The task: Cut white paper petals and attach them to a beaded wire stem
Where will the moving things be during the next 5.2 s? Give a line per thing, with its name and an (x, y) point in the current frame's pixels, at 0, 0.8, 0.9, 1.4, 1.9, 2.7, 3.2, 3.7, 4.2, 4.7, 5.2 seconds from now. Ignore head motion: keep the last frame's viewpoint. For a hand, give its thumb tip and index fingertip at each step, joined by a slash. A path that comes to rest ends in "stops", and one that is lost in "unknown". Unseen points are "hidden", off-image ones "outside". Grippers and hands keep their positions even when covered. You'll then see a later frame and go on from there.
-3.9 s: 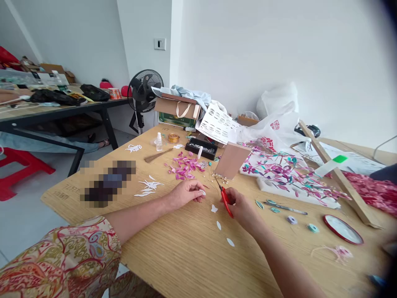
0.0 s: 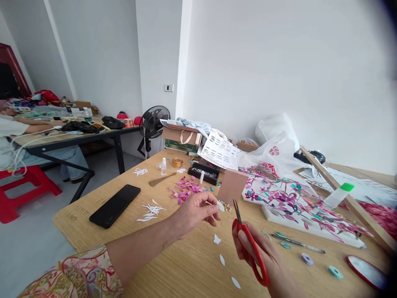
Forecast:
red-handled scissors: (246, 240) (246, 253) (246, 254) (247, 254) (247, 255) (246, 254) (246, 255) stops
white paper petal: (221, 206) (225, 209) (226, 209) (227, 213) (226, 214) (225, 215) (225, 216) stops
left hand: (224, 207)/(219, 210) (231, 208)/(225, 212) (231, 210)/(225, 213) (234, 213)/(225, 215) (233, 214)/(225, 216) (232, 215)/(223, 216) (231, 217)/(224, 217) (230, 217)/(225, 218) (231, 218)/(225, 220) stops
right hand: (235, 228)/(241, 248) (232, 239)/(241, 266) (232, 238)/(240, 264) (233, 239)/(242, 262) (232, 239)/(241, 264) (233, 241)/(239, 264) (233, 243)/(238, 263) (232, 246)/(240, 264) (232, 247)/(244, 266) stops

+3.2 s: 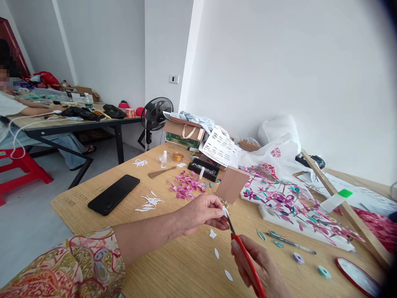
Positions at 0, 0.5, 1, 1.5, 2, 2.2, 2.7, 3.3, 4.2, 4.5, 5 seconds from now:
white paper petal: (225, 212) (226, 212) (226, 213) (226, 214) (225, 215) (225, 216) (225, 217) (225, 217) (226, 218) stops
left hand: (232, 214)/(224, 213) (231, 214)/(224, 214) (231, 215)/(224, 216) (231, 214)/(224, 217) (230, 214)/(223, 218) (230, 215)/(223, 218) (228, 217)/(223, 219) (230, 217)/(223, 220) stops
right hand: (230, 238)/(234, 258) (229, 241)/(235, 259) (228, 242)/(238, 261) (227, 242)/(238, 261) (228, 240)/(237, 263) (229, 242)/(236, 262) (228, 241)/(233, 262) (229, 243)/(236, 263) (228, 242)/(234, 264) stops

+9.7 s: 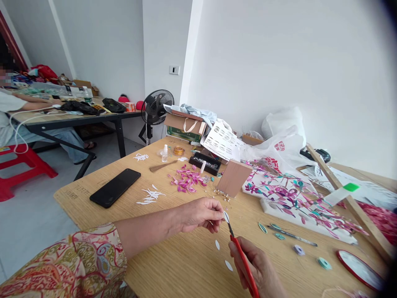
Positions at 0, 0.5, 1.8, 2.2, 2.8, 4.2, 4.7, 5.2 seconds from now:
white paper petal: (226, 217) (226, 216) (231, 220) (244, 225) (245, 228) (236, 222) stops
left hand: (230, 216)/(222, 218) (229, 215)/(222, 219) (231, 221)/(224, 223) (243, 225)/(236, 227) (247, 229)/(238, 232) (235, 217)/(229, 222) (234, 216)/(227, 224) (232, 215)/(224, 226)

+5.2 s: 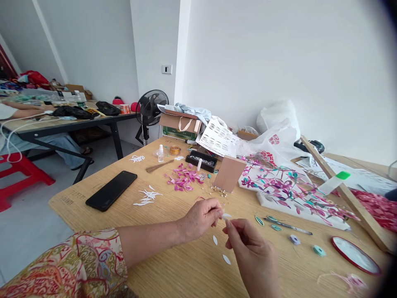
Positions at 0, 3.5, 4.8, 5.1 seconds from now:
white paper petal: (227, 217) (246, 238) stops
bundle of thin brown wires: (159, 166) (197, 151) (249, 194) (256, 199)
left hand: (226, 210)/(219, 221) (198, 157)/(197, 155) (258, 185)/(259, 197) (266, 195)/(259, 205)

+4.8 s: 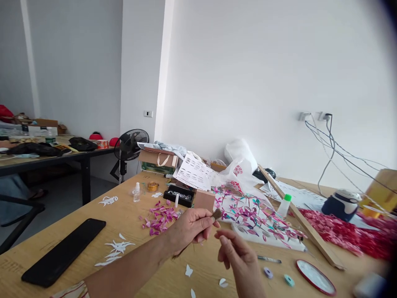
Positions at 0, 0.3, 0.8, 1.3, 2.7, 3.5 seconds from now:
bundle of thin brown wires: (205, 227) (210, 231) (210, 236) (203, 241) (199, 242) (199, 241)
left hand: (215, 217)/(219, 229) (222, 226)/(220, 238) (221, 229)/(219, 240) (222, 229)/(222, 240) (223, 229)/(215, 234) (221, 229)/(215, 234)
right hand: (220, 238)/(215, 235) (234, 238)/(231, 232) (229, 237)/(228, 234) (229, 236)/(229, 240) (221, 239)/(223, 244) (221, 240)/(223, 242)

